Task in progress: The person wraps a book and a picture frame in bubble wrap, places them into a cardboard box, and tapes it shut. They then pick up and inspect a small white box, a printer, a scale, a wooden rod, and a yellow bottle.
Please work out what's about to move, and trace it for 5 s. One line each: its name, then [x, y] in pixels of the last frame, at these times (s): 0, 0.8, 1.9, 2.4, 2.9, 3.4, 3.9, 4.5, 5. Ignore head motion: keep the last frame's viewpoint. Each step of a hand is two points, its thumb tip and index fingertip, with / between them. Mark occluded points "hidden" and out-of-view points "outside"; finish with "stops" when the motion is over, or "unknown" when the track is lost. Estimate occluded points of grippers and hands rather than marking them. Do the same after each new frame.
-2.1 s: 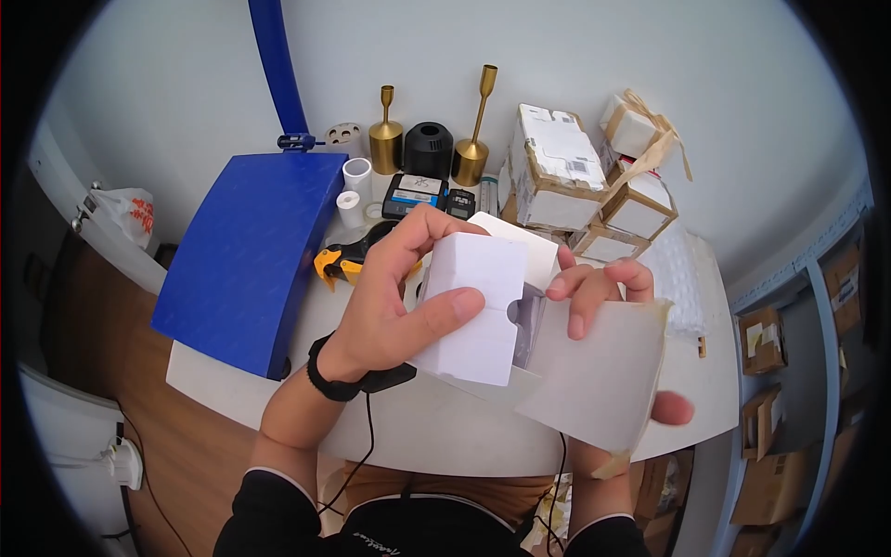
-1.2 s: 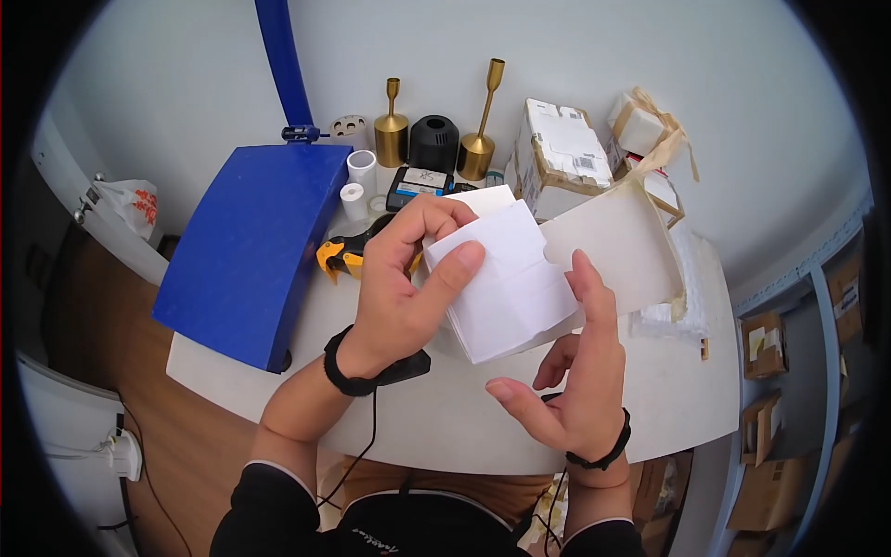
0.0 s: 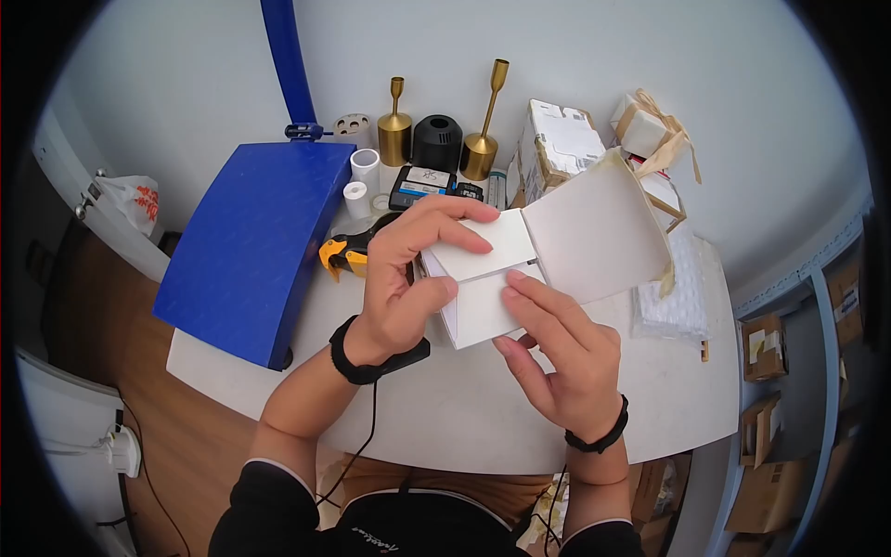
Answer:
tall white product box with shipping label: [487, 278] [516, 296] [509, 301] [509, 298] [515, 297] [518, 283] [507, 269] [542, 260] [523, 256]
left hand: [459, 274]/[475, 255] [494, 314]/[498, 252] [482, 313]/[494, 212] [487, 309]/[479, 217] [501, 321]/[504, 237] [509, 304]/[505, 248] [495, 287]/[476, 238] [518, 293]/[526, 272] [521, 295]/[498, 192]
right hand: [500, 342]/[509, 298] [601, 369]/[614, 232] [521, 367]/[518, 277] [509, 355]/[515, 275] [528, 333]/[527, 271] [568, 326]/[570, 280] [547, 315]/[541, 294] [576, 292]/[565, 282] [540, 296]/[549, 281]

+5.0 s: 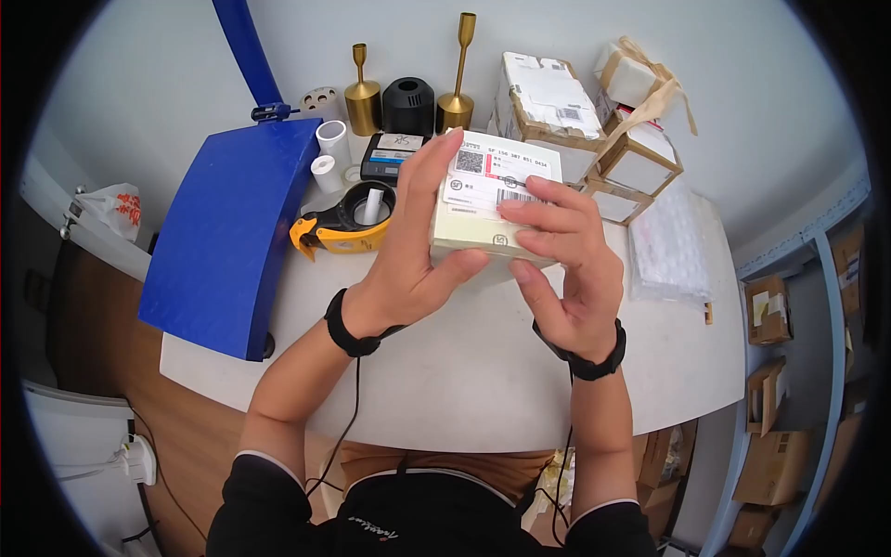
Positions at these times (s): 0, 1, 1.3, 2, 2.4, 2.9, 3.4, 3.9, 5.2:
tall white product box with shipping label: [490, 216] [487, 249] [490, 254] [489, 250] [496, 244] [489, 242] [483, 237] [481, 225] [494, 232]
left hand: [490, 261]/[457, 145] [476, 264]/[488, 244] [470, 266]/[483, 251] [465, 271]/[481, 255] [466, 276]/[485, 261] [474, 276]/[486, 263] [459, 268]/[464, 246] [456, 277]/[455, 272] [501, 290]/[500, 188]
right hand: [516, 261]/[522, 243] [512, 271]/[510, 249] [509, 276]/[504, 259] [500, 281]/[501, 263] [513, 276]/[533, 246] [513, 285]/[508, 270] [508, 283]/[511, 273] [496, 290]/[486, 279] [444, 295]/[546, 170]

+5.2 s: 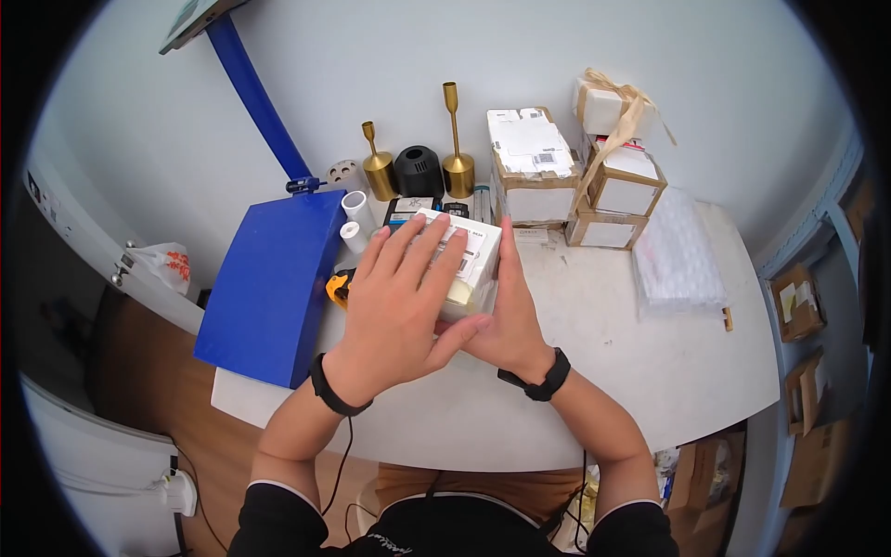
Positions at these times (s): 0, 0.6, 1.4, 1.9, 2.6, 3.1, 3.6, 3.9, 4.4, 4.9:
tall white product box with shipping label: [464, 272] [473, 278] [465, 288] [471, 294] [416, 304] [494, 304] [499, 301] [623, 278] [754, 275] [723, 230]
left hand: [473, 315]/[457, 238] [485, 329]/[475, 239] [476, 280]/[477, 222] [475, 290]/[489, 214] [363, 298]/[343, 234] [489, 304]/[442, 237] [448, 279]/[425, 238] [462, 335]/[453, 285] [440, 330]/[452, 328] [455, 334]/[462, 333]
right hand: [435, 325]/[505, 216] [456, 322]/[506, 213] [440, 346]/[479, 230] [440, 352]/[475, 239] [485, 374]/[474, 300] [497, 380]/[560, 304] [533, 375]/[585, 304] [640, 362]/[690, 301] [756, 296]/[780, 290] [723, 249]/[749, 243]

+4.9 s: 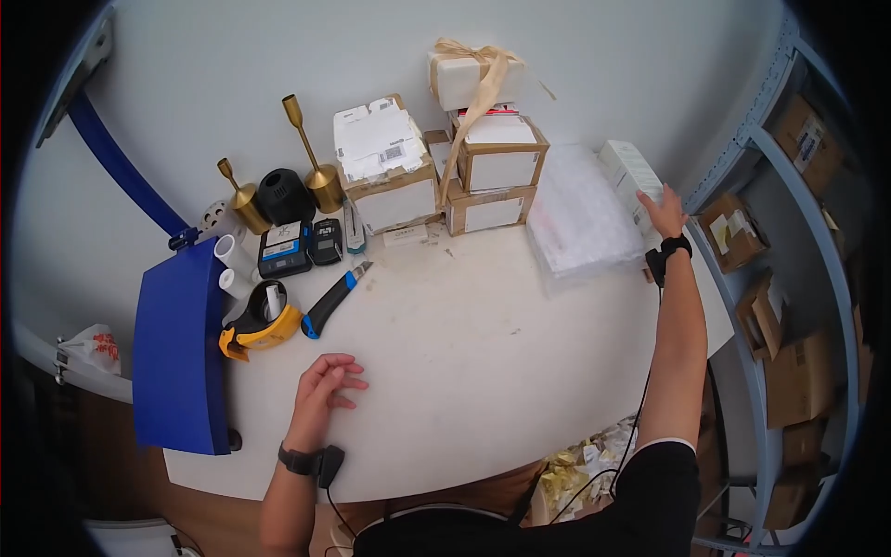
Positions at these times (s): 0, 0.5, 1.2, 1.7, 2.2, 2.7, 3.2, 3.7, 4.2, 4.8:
bubble wrap sheet: [582, 216] [582, 216] [589, 206] [645, 292] [498, 360] [393, 335] [408, 477] [422, 495] stops
white SF Express envelope: hidden hidden hidden [640, 303] [472, 377] [353, 359] [341, 356] [347, 355] [357, 352] [310, 366]
left hand: [340, 368]/[351, 362] [337, 368]/[351, 363] [338, 373]/[351, 367] [334, 373]/[348, 368] [343, 392]/[354, 360] [304, 392]/[304, 374] [308, 503]/[364, 484] [347, 415]/[335, 376] [356, 433]/[350, 371] [303, 407]/[276, 372]
right hand: [635, 198]/[665, 185] [622, 277]/[608, 295] [601, 217]/[599, 214] [690, 340]/[674, 326] [585, 407]/[582, 372] [491, 340]/[488, 311] [561, 305]/[538, 285] [516, 327]/[512, 303] [489, 320]/[485, 290] [490, 305]/[491, 273]

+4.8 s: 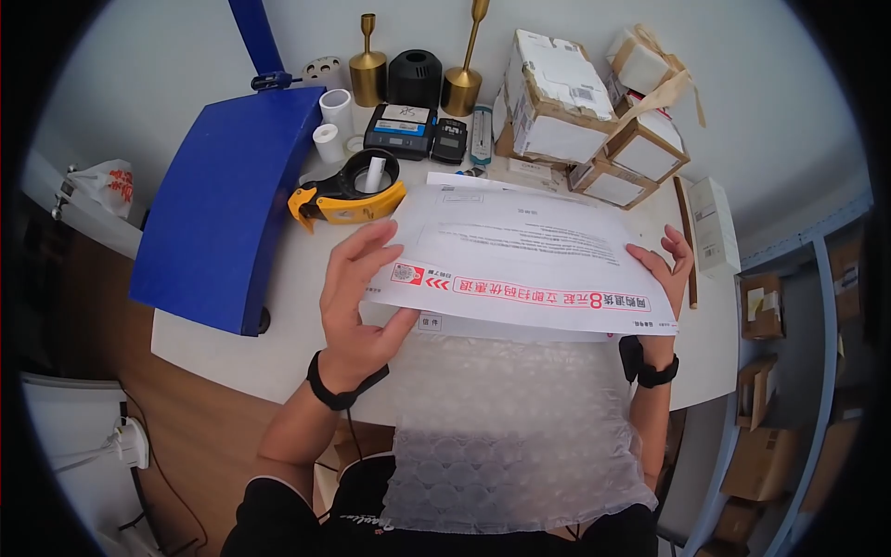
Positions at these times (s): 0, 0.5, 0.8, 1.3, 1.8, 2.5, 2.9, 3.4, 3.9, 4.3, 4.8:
white SF Express envelope: [522, 258] [577, 201] [573, 238] [564, 232] [553, 351] [575, 277] [577, 275] [565, 283] [554, 277] [565, 278] [576, 303]
left hand: [411, 305]/[408, 253] [431, 295]/[412, 230] [441, 298]/[440, 261] [414, 272]/[423, 255] [430, 282]/[422, 232] [401, 252]/[423, 258] [425, 284]/[425, 295] [429, 286]/[427, 253] [431, 292]/[431, 262] [416, 320]/[411, 272] [389, 429]/[444, 407]
right hand: [628, 268]/[642, 241] [689, 244]/[672, 231] [665, 248]/[645, 239] [610, 299]/[602, 275] [607, 306]/[612, 270] [633, 286]/[620, 276] [624, 283]/[619, 271] [624, 288]/[621, 263] [613, 280]/[618, 262] [618, 281]/[623, 263] [618, 308]/[631, 275]

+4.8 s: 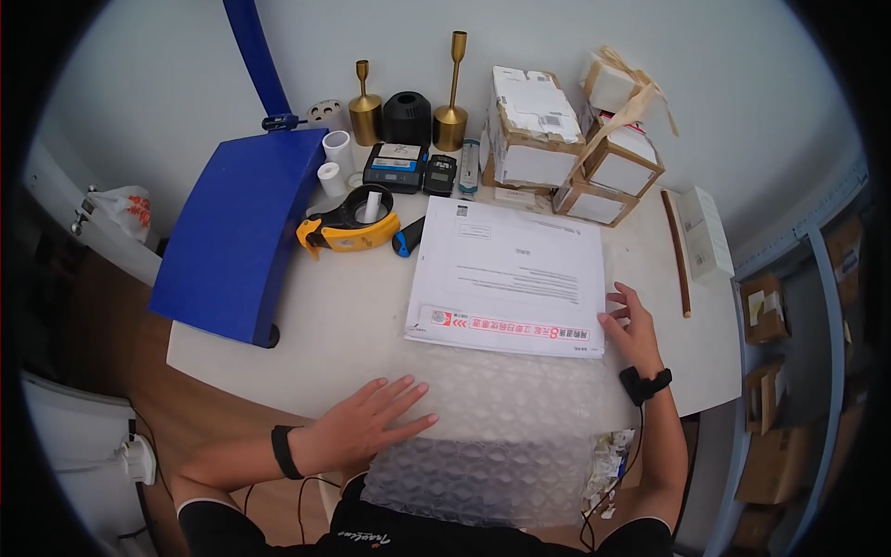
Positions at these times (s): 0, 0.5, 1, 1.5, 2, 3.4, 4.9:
bubble wrap sheet: [487, 436] [498, 433] [522, 277] [515, 277] [510, 275] [501, 292] [755, 257]
white SF Express envelope: [510, 277] [510, 277] [510, 277] [516, 287] [508, 278] [505, 290] [744, 261]
left hand: [384, 433]/[432, 411] [405, 445]/[401, 439] [425, 227]/[422, 223] [446, 292]/[414, 239] [438, 265]/[444, 253] [408, 297]/[427, 266] [410, 260]/[434, 267]
right hand: [602, 319]/[615, 287] [619, 433]/[606, 388] [637, 310]/[627, 317] [598, 279]/[609, 276] [585, 270]/[611, 278] [599, 296]/[590, 268] [737, 341]/[727, 314]

